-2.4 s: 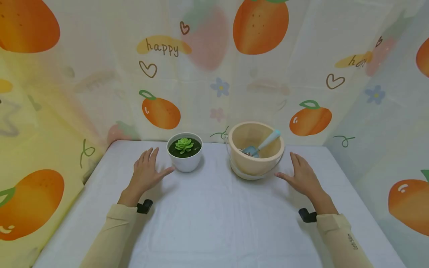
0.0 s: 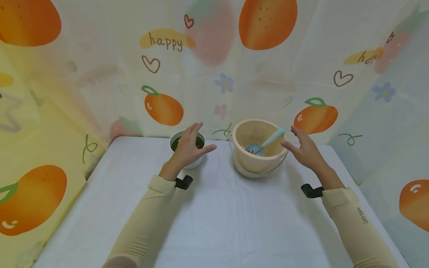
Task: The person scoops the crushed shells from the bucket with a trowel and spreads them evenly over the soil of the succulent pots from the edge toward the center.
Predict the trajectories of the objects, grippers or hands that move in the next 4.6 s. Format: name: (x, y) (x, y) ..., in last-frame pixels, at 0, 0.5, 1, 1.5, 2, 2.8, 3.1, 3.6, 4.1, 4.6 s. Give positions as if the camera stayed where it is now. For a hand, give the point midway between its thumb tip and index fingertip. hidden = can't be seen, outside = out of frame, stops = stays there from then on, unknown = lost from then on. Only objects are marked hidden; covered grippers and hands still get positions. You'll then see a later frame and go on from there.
left hand: (205, 134) (219, 137) (228, 138) (234, 139) stops
right hand: (282, 134) (277, 132) (276, 129) (275, 128) (275, 129) (272, 129) (263, 126) (255, 129) stops

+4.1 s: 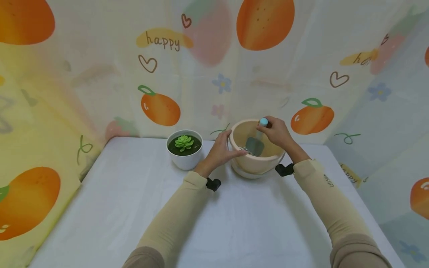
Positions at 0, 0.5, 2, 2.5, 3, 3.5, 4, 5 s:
right hand: (254, 126) (255, 129) (255, 130) (255, 130) (257, 130) (258, 130) (261, 126) (268, 122)

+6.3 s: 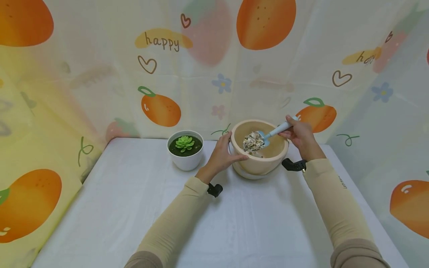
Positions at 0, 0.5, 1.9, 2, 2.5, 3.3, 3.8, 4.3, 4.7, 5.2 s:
light blue trowel: (269, 135) (270, 137) (270, 132) (270, 131) (267, 131) (259, 128) (252, 130) (241, 130) (232, 131) (222, 132)
right hand: (282, 118) (281, 118) (285, 116) (286, 116) (284, 115) (276, 114) (268, 114) (256, 115) (248, 116) (239, 117)

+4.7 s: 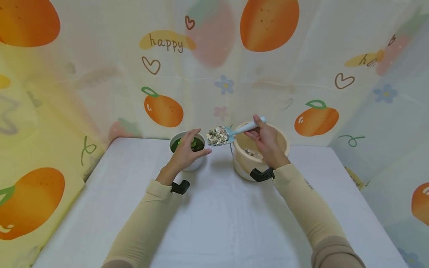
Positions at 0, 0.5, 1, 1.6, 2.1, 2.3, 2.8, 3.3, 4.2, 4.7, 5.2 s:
light blue trowel: (235, 132) (225, 133) (217, 131) (206, 134) (203, 134) (202, 135) (199, 137) stops
left hand: (202, 140) (193, 139) (183, 140) (175, 142) (174, 145) stops
right hand: (250, 117) (241, 118) (233, 116) (221, 118) (217, 120) (215, 121) (212, 121) (210, 121) (207, 122) stops

